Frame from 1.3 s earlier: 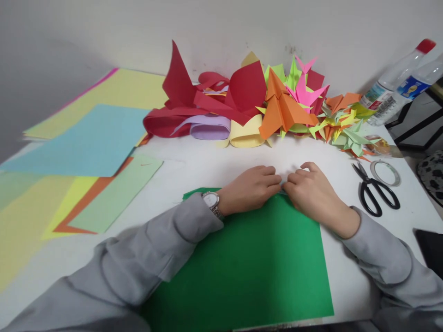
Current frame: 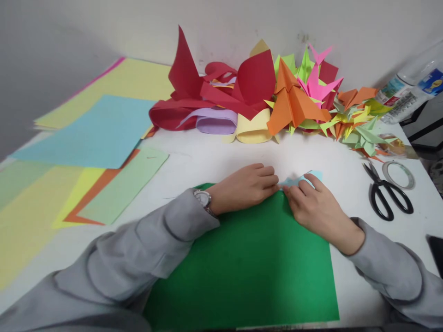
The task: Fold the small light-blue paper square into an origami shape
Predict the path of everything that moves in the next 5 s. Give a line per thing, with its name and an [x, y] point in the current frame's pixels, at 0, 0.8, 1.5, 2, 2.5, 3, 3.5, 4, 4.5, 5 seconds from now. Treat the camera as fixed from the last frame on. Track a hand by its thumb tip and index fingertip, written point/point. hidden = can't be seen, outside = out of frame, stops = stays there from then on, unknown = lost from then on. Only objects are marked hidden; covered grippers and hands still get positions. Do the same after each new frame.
left hand: [278, 193]/[272, 191] [272, 189]/[265, 191] [264, 186]/[264, 188] [267, 189]/[260, 193] [267, 189]/[259, 194] [262, 189]/[257, 195] [262, 190]/[254, 198] [262, 190]/[253, 198] [260, 189]/[254, 194] [259, 191]/[250, 199]
right hand: [289, 196]/[291, 199] [291, 197]/[292, 205] [293, 197]/[294, 212] stops

